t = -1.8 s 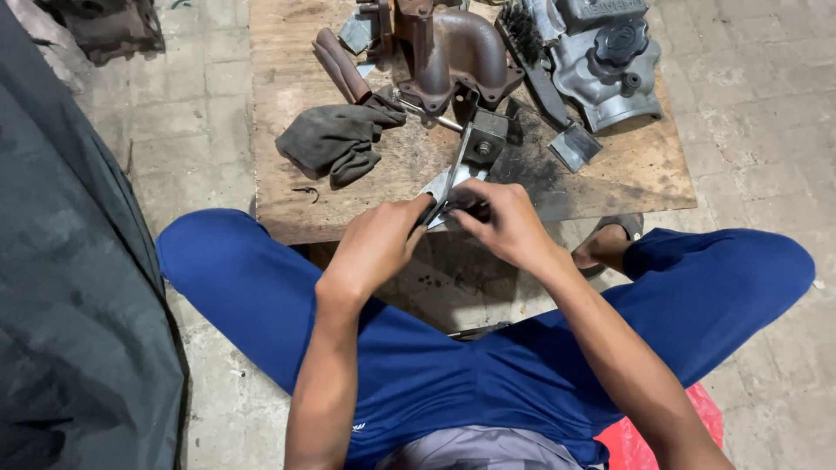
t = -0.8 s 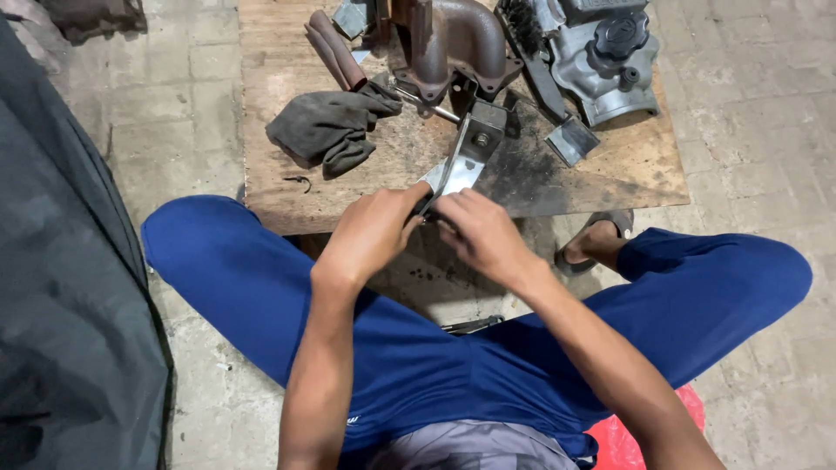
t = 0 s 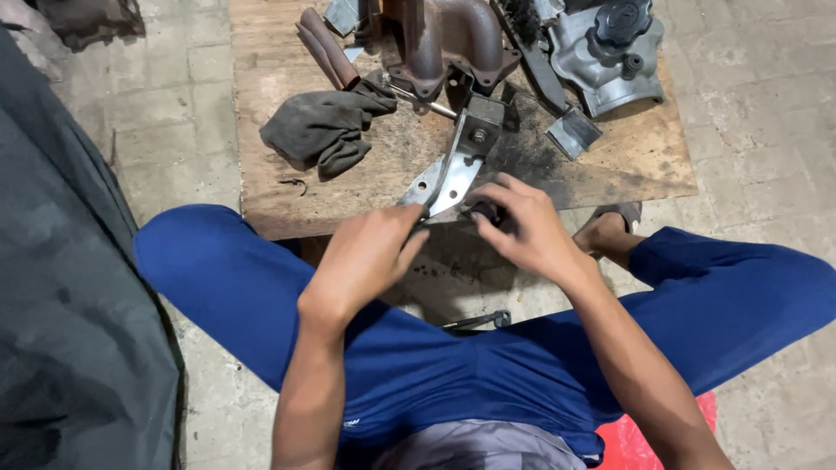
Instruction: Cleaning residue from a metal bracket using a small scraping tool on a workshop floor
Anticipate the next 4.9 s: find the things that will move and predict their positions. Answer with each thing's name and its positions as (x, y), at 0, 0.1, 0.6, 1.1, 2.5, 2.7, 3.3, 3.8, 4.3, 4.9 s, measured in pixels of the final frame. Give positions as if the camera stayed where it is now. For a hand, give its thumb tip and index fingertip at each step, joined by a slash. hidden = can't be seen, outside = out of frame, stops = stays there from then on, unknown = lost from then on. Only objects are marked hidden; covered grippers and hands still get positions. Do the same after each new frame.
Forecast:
small dark scraping tool: (483, 211) (494, 211) (498, 217) (494, 221) (444, 207) (450, 204) (464, 208) (432, 219) (446, 204) (454, 209)
left hand: (419, 237)/(417, 214) (422, 264)/(422, 219) (418, 269)/(423, 219) (418, 264)/(423, 221) (405, 243)/(398, 220) (405, 241)/(399, 220) (405, 241)/(406, 213) (401, 233)/(406, 213) (390, 229)/(407, 212) (391, 230)/(409, 210)
right hand: (478, 218)/(471, 202) (489, 219)/(481, 201) (490, 221)/(483, 209) (490, 226)/(479, 214) (441, 221)/(432, 212) (451, 220)/(440, 212) (465, 203)/(459, 190) (441, 240)/(423, 226) (456, 219)/(443, 208) (448, 211)/(449, 194)

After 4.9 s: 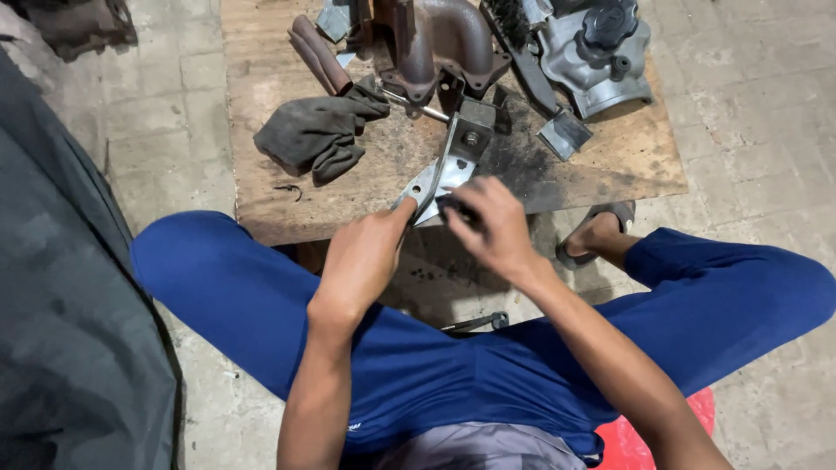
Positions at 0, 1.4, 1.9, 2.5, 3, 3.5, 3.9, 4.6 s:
small dark scraping tool: (453, 208) (451, 202) (432, 220) (441, 208) (442, 210) (475, 186) (471, 201) (438, 221)
right hand: (448, 209)/(448, 192) (450, 235)/(439, 212) (436, 256)/(422, 231) (444, 238)/(432, 215) (439, 237)/(432, 219) (475, 189)/(468, 178) (469, 204)/(462, 194) (440, 244)/(430, 234)

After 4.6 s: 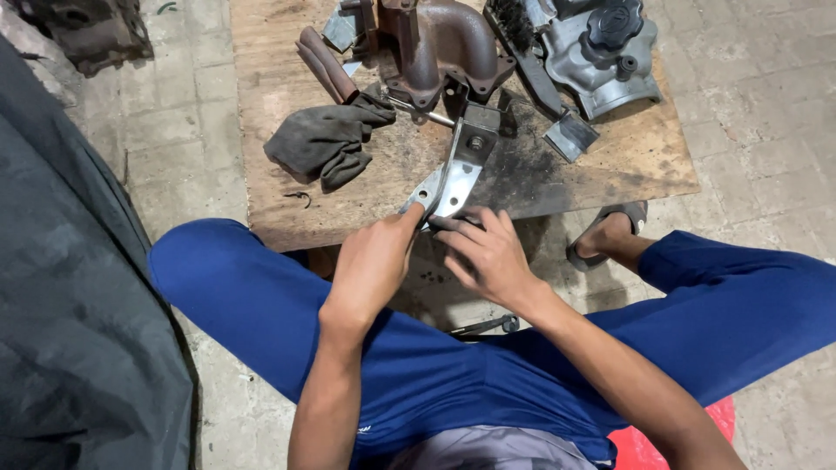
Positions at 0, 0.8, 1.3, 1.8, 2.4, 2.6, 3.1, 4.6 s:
small dark scraping tool: (444, 225) (446, 224) (454, 222) (444, 217) (438, 221) (454, 207) (438, 221) (447, 206)
right hand: (447, 248)/(436, 237) (450, 247)/(438, 239) (452, 244)/(443, 235) (444, 237)/(435, 229) (437, 253)/(424, 229) (455, 230)/(447, 210) (445, 259)/(429, 231) (447, 241)/(439, 208)

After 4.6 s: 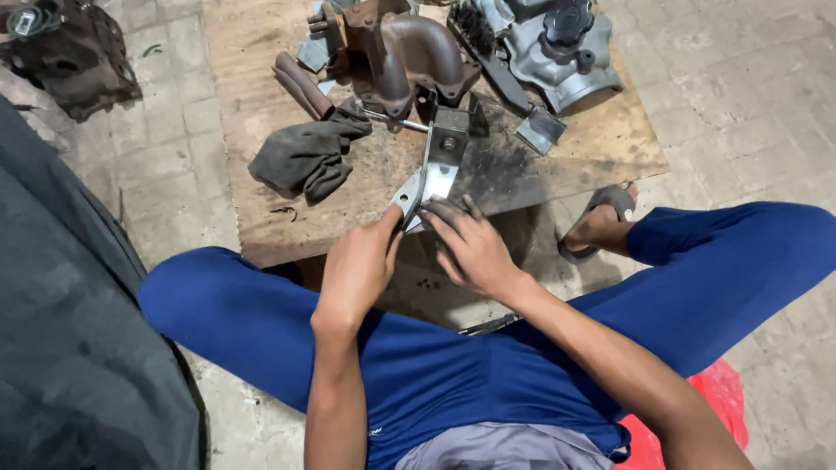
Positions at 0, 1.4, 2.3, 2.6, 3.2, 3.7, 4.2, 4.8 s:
small dark scraping tool: (432, 209) (429, 221) (441, 210) (442, 211) (437, 217) (452, 205) (435, 217) (447, 209)
right hand: (436, 242)/(424, 211) (430, 258)/(417, 230) (448, 239)/(430, 212) (449, 239)/(431, 213) (438, 253)/(423, 223) (450, 230)/(437, 209) (429, 252)/(418, 225) (440, 239)/(428, 214)

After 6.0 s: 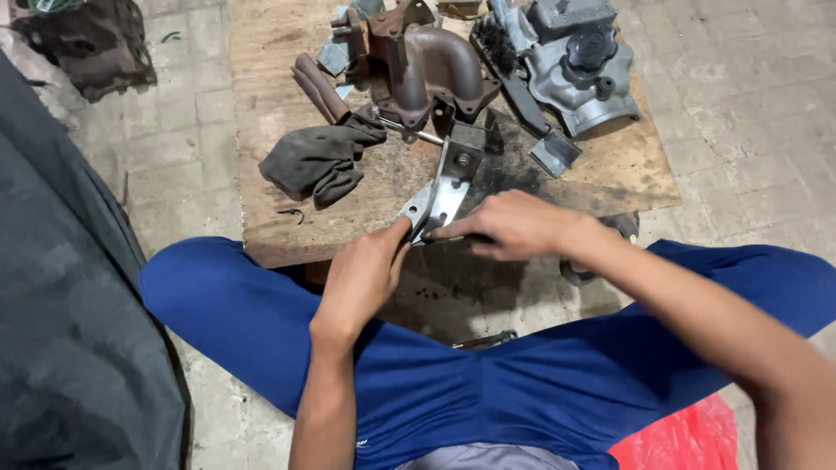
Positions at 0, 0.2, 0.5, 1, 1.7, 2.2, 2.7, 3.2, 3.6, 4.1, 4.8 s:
small dark scraping tool: (468, 235) (460, 236) (463, 229) (461, 225) (459, 226) (471, 211) (456, 226) (464, 216) (468, 211) (461, 223) (470, 208)
right hand: (478, 245)/(441, 234) (466, 252)/(438, 243) (469, 239)/(438, 232) (462, 245)/(440, 238) (461, 247)/(432, 239) (471, 228)/(444, 224) (454, 244)/(427, 239) (465, 235)/(438, 230) (467, 228)/(440, 226) (460, 243)/(433, 235) (466, 226)/(440, 223)

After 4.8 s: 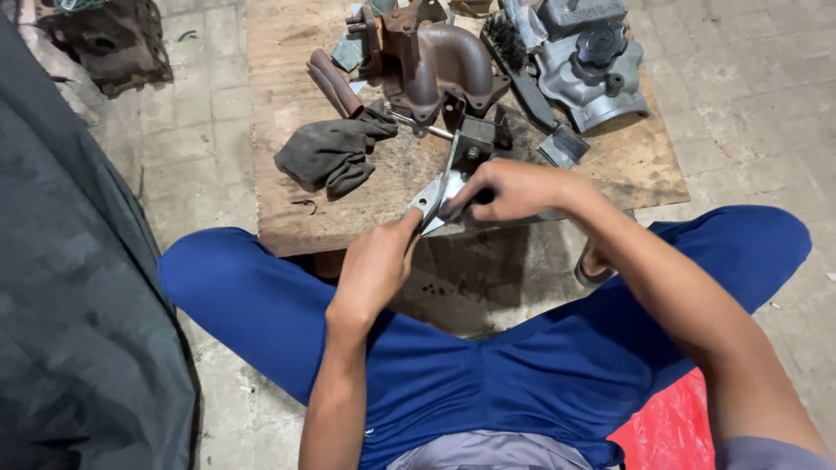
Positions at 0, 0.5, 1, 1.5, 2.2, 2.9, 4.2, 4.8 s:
small dark scraping tool: (477, 198) (461, 219) (476, 203) (471, 215) (467, 220) (472, 215) (490, 203) (471, 223)
right hand: (473, 216)/(447, 213) (458, 234)/(435, 228) (477, 222)/(453, 217) (475, 231)/(446, 224) (468, 239)/(440, 227) (469, 240)/(443, 223) (480, 226)/(456, 207) (465, 246)/(440, 224)

